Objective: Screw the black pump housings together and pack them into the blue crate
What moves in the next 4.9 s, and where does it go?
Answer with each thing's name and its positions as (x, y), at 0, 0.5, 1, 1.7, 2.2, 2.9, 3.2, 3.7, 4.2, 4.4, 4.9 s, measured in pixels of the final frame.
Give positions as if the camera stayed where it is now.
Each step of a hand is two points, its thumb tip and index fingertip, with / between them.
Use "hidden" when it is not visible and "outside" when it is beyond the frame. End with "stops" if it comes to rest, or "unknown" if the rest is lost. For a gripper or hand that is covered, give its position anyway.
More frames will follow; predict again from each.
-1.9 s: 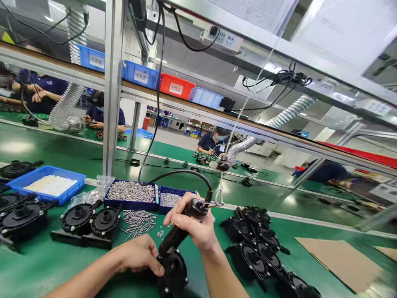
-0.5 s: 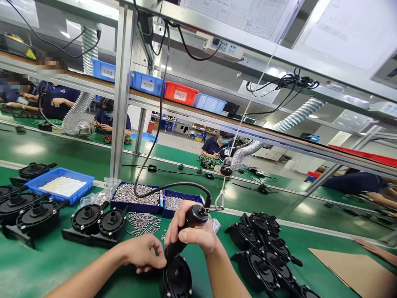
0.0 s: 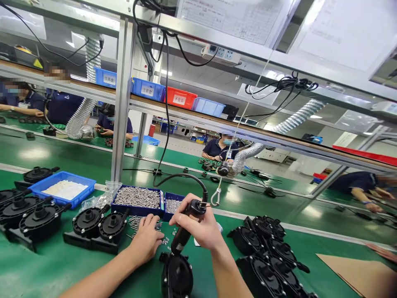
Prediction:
black electric screwdriver: (188, 225) (191, 223) (195, 227) (198, 229) (194, 225) (189, 232) (187, 232) (184, 235) (182, 232) (181, 245) (187, 241)
black pump housing: (177, 276) (177, 274) (173, 273) (169, 271) (177, 273) (175, 274) (176, 275) (179, 275) (178, 286) (178, 291) outside
left hand: (160, 239)/(163, 240) (162, 282)/(157, 280) (165, 283)/(152, 279) (163, 274)/(160, 273) (169, 289)/(159, 278) (170, 286)/(159, 276) stops
right hand: (173, 213)/(179, 211) (177, 208)/(185, 208) (190, 227)/(188, 216) (187, 220)/(191, 215) (183, 216)/(186, 212) (181, 221)/(187, 216) (177, 221)/(184, 217) (172, 225)/(180, 220) (170, 237)/(177, 222) (172, 261)/(173, 233) (175, 244)/(177, 228)

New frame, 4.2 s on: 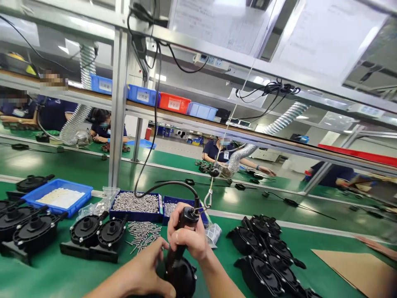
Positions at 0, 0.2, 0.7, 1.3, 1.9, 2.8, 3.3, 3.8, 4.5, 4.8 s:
black electric screwdriver: (182, 234) (182, 246) (187, 243) (205, 232) (251, 224) (265, 230) (307, 252) (347, 275) (334, 260) (313, 255)
black pump housing: (180, 276) (180, 274) (183, 281) (186, 289) (186, 279) (192, 295) outside (249, 281) (241, 267) (241, 267)
black pump housing: (111, 234) (111, 234) (111, 234) (111, 234) (111, 234) (111, 234) (111, 234) (111, 234) (128, 270) (189, 282)
right hand: (171, 239)/(176, 224) (174, 262)/(174, 236) (176, 247)/(177, 231) (193, 221)/(199, 215) (262, 205)/(264, 205) (274, 210)/(278, 210) (310, 230)/(317, 228) (322, 247)/(334, 249) (315, 237)/(321, 239) (299, 233)/(305, 233)

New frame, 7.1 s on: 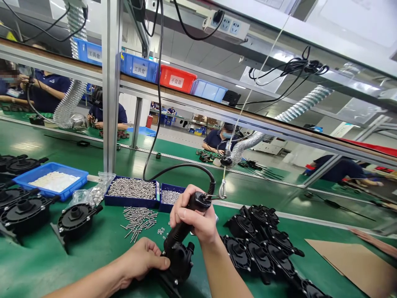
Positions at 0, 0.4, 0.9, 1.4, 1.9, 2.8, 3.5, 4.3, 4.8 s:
black electric screwdriver: (186, 222) (181, 224) (184, 222) (187, 224) (183, 215) (189, 207) (191, 206) (192, 209) (194, 208)
black pump housing: (178, 262) (177, 262) (178, 262) (181, 262) (183, 262) (183, 262) (189, 257) stops
right hand: (178, 211)/(184, 205) (168, 223)/(177, 212) (170, 233)/(175, 215) (175, 242)/(180, 220) (165, 206)/(175, 202) (175, 191)/(183, 194) (177, 189)/(185, 195) (178, 191)/(186, 197) (179, 191)/(188, 196)

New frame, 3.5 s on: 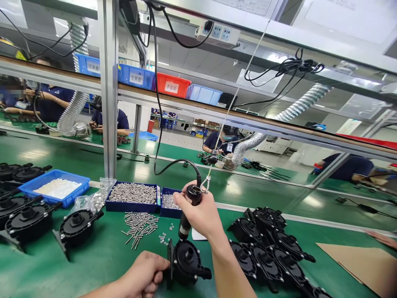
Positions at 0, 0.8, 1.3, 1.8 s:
black electric screwdriver: (189, 209) (190, 212) (192, 211) (193, 217)
black pump housing: (186, 262) (188, 265) (189, 264) (178, 271)
left hand: (176, 262)/(161, 270) (184, 263)/(168, 271) (183, 277)/(167, 272) (164, 273)/(157, 271)
right hand: (174, 193)/(183, 199) (175, 195)/(184, 201) (177, 195)/(186, 200) (182, 212)/(185, 209)

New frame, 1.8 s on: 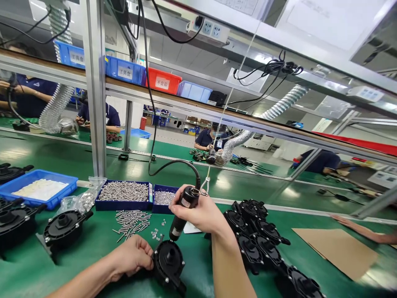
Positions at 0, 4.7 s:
black electric screwdriver: (183, 212) (167, 220)
black pump housing: (169, 263) (159, 271)
left hand: (156, 267)/(150, 265) (154, 254)/(148, 255)
right hand: (173, 207)/(176, 204) (157, 240)/(157, 224)

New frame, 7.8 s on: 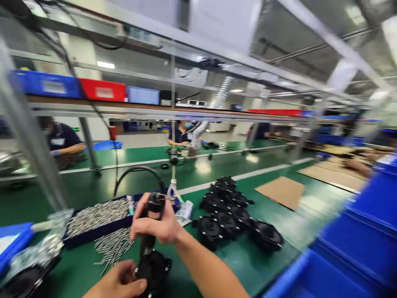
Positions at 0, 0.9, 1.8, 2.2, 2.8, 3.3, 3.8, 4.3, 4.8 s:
black electric screwdriver: (152, 222) (132, 225) (126, 229) (129, 225) (129, 227) (131, 227) (145, 227) (146, 222) (143, 223)
black pump housing: (153, 273) (132, 271) (128, 276) (125, 276) (126, 272) (126, 281) stops
left hand: (150, 283)/(137, 282) (136, 283)/(137, 288) (138, 282)/(135, 290) (144, 284)/(135, 286) (142, 284)/(135, 276) (144, 276)/(138, 275) (133, 256)/(143, 248) (133, 256)/(139, 260) (132, 264)/(133, 273)
right hand: (119, 231)/(130, 217) (113, 240)/(122, 228) (115, 238)/(124, 228) (115, 241)/(123, 230) (113, 252)/(122, 235) (118, 258)/(126, 237) (134, 259)/(137, 238) (134, 250)/(137, 230) (131, 249)/(136, 228)

